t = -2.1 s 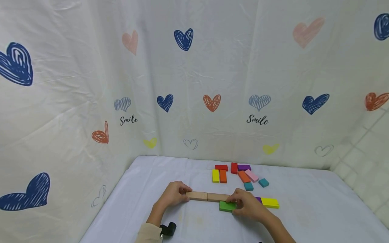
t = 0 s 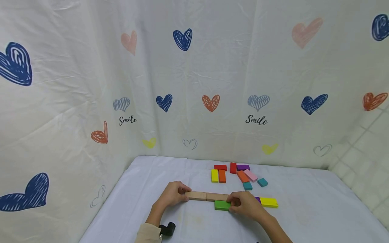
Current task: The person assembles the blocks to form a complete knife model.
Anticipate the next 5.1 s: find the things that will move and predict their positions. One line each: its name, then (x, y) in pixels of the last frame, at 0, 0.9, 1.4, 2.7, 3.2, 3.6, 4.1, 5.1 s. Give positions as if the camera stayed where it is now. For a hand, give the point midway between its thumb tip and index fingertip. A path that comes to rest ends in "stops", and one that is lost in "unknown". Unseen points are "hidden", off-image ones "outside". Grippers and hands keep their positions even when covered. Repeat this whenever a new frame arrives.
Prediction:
orange rectangular block: (243, 176) (243, 176) (243, 176) (240, 176) (240, 174) (242, 176) (244, 187) (241, 207)
right hand: (233, 208) (247, 191) (252, 181) (246, 178) (247, 176) (249, 178) (252, 189) (248, 210)

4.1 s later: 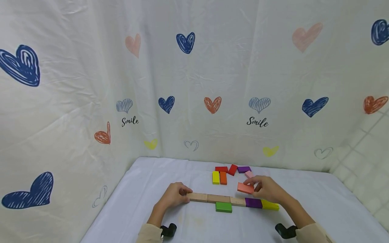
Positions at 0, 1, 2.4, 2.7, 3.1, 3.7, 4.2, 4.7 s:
orange rectangular block: (246, 188) (242, 209) (241, 211) stops
right hand: (253, 191) (249, 211) (248, 214) (248, 212) (247, 211) (246, 211) (246, 211) (252, 207)

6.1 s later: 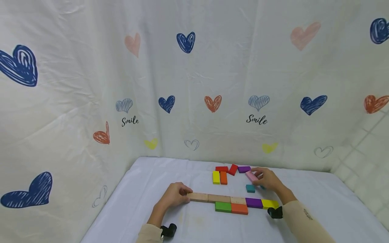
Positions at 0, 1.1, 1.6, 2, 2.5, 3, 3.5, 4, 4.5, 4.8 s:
pink rectangular block: (252, 177) (254, 178) (259, 188) (261, 199) (260, 208) (259, 211) (259, 212) (259, 212) stops
right hand: (257, 177) (258, 180) (263, 191) (266, 201) (266, 208) (265, 211) (266, 214) (268, 216) (266, 214) (265, 214)

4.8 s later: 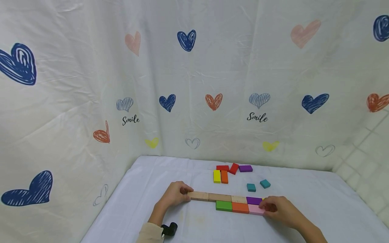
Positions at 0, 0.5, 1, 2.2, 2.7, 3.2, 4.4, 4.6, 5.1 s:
small teal square block: (265, 184) (265, 184) (265, 184) (265, 184) (265, 184) (268, 185) (273, 206) (273, 208) (271, 211)
right hand: (266, 213) (266, 213) (270, 189) (271, 186) (271, 186) (274, 187) (279, 208) (278, 210) (277, 212)

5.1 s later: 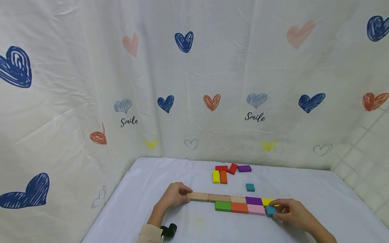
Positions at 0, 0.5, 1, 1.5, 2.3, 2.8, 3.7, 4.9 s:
right hand: (276, 211) (276, 213) (276, 213) (276, 212) (275, 206) (263, 178) (255, 169) (254, 169)

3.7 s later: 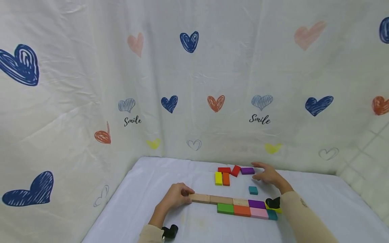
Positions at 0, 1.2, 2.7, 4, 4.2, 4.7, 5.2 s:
purple rectangular block: (247, 171) (250, 170) (251, 196) (232, 216) (230, 216) stops
right hand: (258, 171) (257, 172) (258, 198) (238, 218) stops

